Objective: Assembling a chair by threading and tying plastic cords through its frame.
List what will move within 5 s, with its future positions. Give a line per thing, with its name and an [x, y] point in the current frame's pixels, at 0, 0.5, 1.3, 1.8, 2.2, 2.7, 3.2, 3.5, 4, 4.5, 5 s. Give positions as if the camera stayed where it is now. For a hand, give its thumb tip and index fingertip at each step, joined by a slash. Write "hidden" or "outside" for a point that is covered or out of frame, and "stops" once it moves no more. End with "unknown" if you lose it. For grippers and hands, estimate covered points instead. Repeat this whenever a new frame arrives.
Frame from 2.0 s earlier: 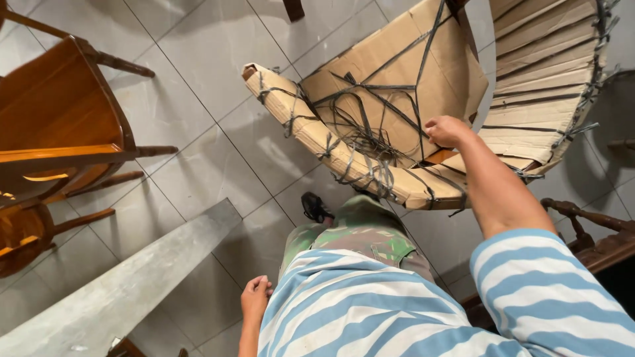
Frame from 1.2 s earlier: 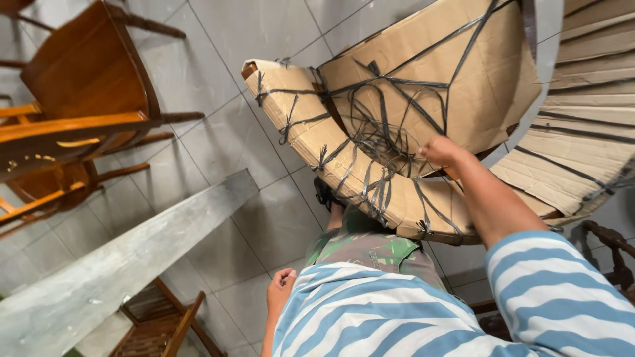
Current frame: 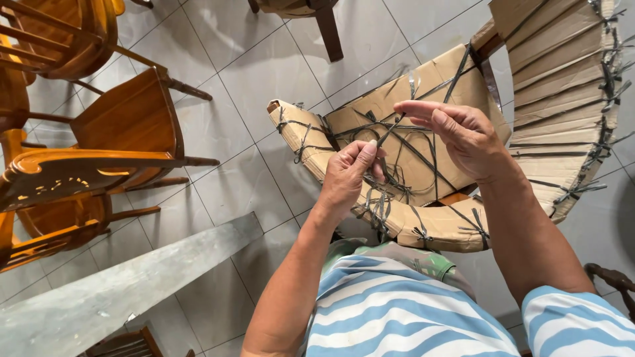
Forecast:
black plastic cord: [383, 139] [403, 120] [346, 179] [353, 169] [372, 150] [360, 160] [368, 153] [348, 145] [322, 157] [316, 155] [317, 153]
left hand: [374, 146]/[385, 155] [309, 172]/[315, 185] [340, 172]/[341, 184] [334, 170]/[334, 173] [320, 183]/[320, 182] [338, 176]/[343, 177] [287, 196]/[288, 198] [283, 175]/[290, 173] [327, 158]/[328, 152] [313, 155]/[317, 156] [314, 157]/[317, 166]
right hand: [438, 112]/[409, 107] [536, 64]/[517, 52] [354, 179]/[350, 176] [370, 157]/[369, 159] [378, 139]/[383, 139] [362, 158]/[361, 158] [393, 147]/[397, 150] [377, 134]/[382, 139] [323, 155]/[329, 155] [317, 148]/[315, 147] [323, 139]/[321, 137]

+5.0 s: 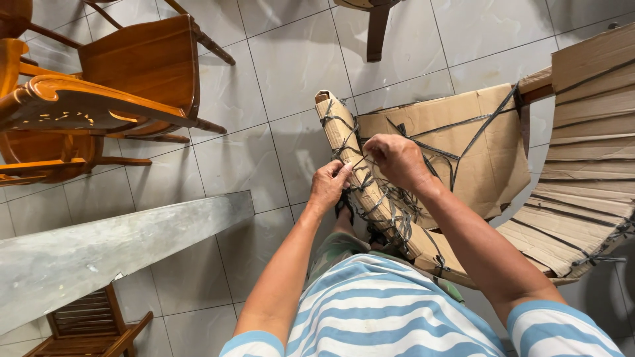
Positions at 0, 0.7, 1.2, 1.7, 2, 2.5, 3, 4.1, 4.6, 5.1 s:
black plastic cord: [357, 162] [351, 167] [344, 172] [353, 172] [353, 172] [367, 169] [360, 164] [343, 162] [344, 161] [349, 165]
left hand: [351, 164]/[350, 173] [349, 161]/[347, 172] [338, 157]/[339, 161] [355, 182]/[347, 174] [346, 178]/[343, 180] [349, 171]/[351, 177] [359, 170]/[358, 167] [347, 161]/[348, 166] [346, 162]/[339, 157] [348, 171]/[340, 154]
right hand: [370, 150]/[369, 147] [356, 172]/[354, 156] [350, 176]/[351, 173] [349, 170]/[351, 177] [355, 165]/[356, 164] [394, 158]/[396, 165] [367, 148]/[369, 151] [355, 169]/[360, 167] [352, 167]/[353, 161] [357, 170]/[354, 166]

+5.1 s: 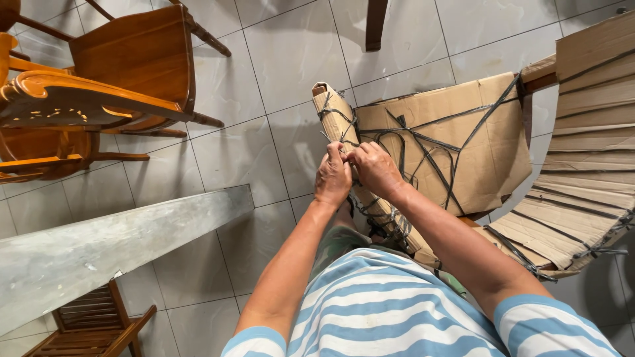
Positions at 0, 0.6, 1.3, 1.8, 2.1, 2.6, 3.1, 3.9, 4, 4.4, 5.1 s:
black plastic cord: [347, 157] [353, 163] [352, 167] [358, 171] stops
black plastic cord: hidden hidden hidden hidden hidden [449, 165] [449, 160] [599, 152] [606, 171] outside outside
left hand: [346, 162]/[338, 145] [349, 169]/[348, 160] [348, 169]/[345, 169] [342, 165]/[333, 158] [342, 136]/[314, 133] [342, 131]/[317, 130] [340, 127]/[313, 126] [345, 161]/[325, 147] [359, 181]/[350, 167] [377, 230]/[374, 216] [496, 249]/[484, 206]
right hand: [355, 161]/[351, 157] [352, 156]/[351, 161] [351, 158]/[354, 160] [395, 141]/[392, 141] [457, 164]/[453, 164] [458, 189]/[456, 187] [442, 183]/[450, 176] outside outside outside outside

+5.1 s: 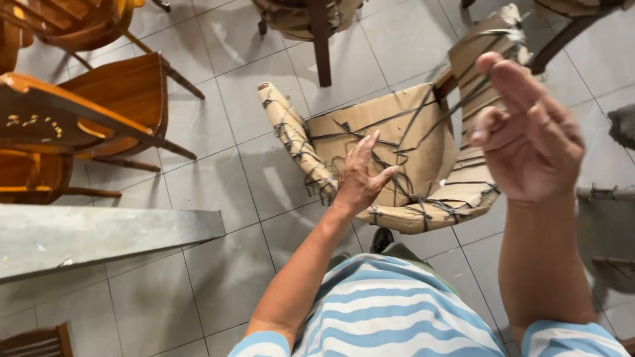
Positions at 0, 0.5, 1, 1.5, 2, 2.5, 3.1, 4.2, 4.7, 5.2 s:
black plastic cord: [442, 117] [481, 133] [417, 153] [401, 154] [406, 137] [344, 135] [398, 127] [361, 165] [390, 153] [415, 174]
left hand: [393, 167]/[375, 131] [405, 172]/[401, 170] [407, 156]/[406, 149] [364, 173]/[363, 167] [314, 164]/[312, 168] [146, 183]/[165, 184] [223, 181]/[208, 179] [341, 167]/[340, 159] [367, 162]/[355, 132] [346, 211]/[324, 205]
right hand: [539, 110]/[505, 74] [626, 108]/[601, 86] [403, 170]/[399, 117] [439, 137]/[439, 143] [482, 116]/[486, 121] [513, 84]/[516, 109] [557, 72]/[553, 81] [379, 166]/[383, 174] [415, 156]/[416, 158] [432, 167]/[434, 169]

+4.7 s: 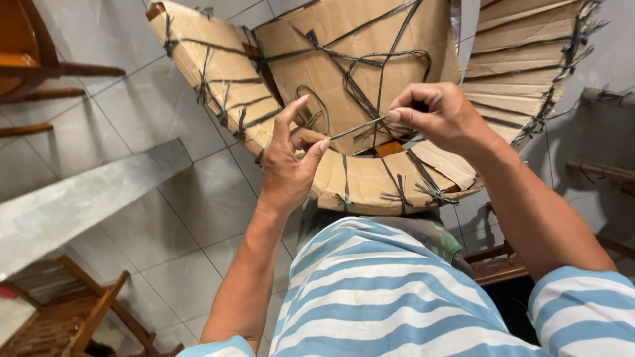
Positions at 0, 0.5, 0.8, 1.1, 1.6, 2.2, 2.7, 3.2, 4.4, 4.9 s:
black plastic cord: [357, 128] [390, 121] [393, 115] [380, 122] [371, 151] [376, 140] [389, 198] [396, 232] [385, 232] [378, 222]
left hand: [327, 144]/[304, 103] [312, 199]/[285, 193] [326, 216]/[321, 212] [353, 193]/[349, 190] [374, 159]/[353, 149] [357, 214]/[359, 215] [386, 243]/[387, 230] [400, 230]/[396, 225] [388, 226]/[389, 230] [367, 209]/[375, 214]
right hand: [390, 120]/[391, 119] [412, 109]/[414, 110] [408, 101]/[413, 100] [386, 113]/[389, 110] [381, 135]/[381, 134] [388, 121]/[397, 122] [398, 170]/[405, 169] [403, 232]/[402, 226] [402, 240]/[378, 225] [394, 239]/[387, 230]

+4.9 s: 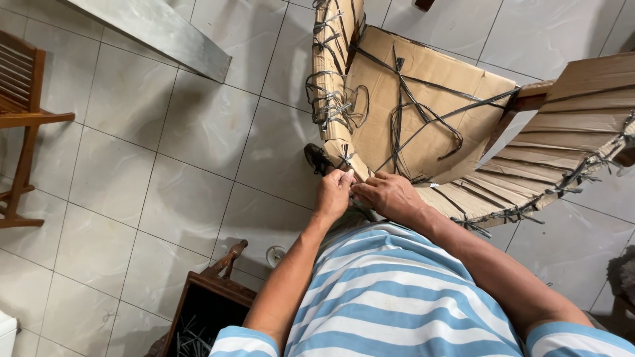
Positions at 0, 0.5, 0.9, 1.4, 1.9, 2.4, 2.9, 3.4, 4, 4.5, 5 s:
black plastic cord: [353, 184] [364, 182] [365, 181] [382, 179] [377, 182] [362, 185] [358, 179] [364, 175] [358, 184] [361, 184] [365, 182]
left hand: [352, 172]/[353, 184] [360, 183]/[353, 191] [363, 188]/[362, 204] [369, 187]/[368, 189] [369, 182]/[373, 179] [372, 187]/[372, 185] [361, 178]/[357, 177] [364, 187]/[350, 166] [362, 189]/[354, 170] [362, 189]/[361, 177] [364, 189]/[363, 183]
right hand: [357, 199]/[356, 190] [365, 185]/[366, 183] [374, 174]/[376, 172] [397, 169]/[402, 173] [385, 184]/[391, 186] [376, 170]/[367, 161] [374, 182]/[369, 184] [366, 181]/[371, 180] [364, 191]/[363, 184] [364, 184]/[367, 183] [364, 180]/[364, 186]

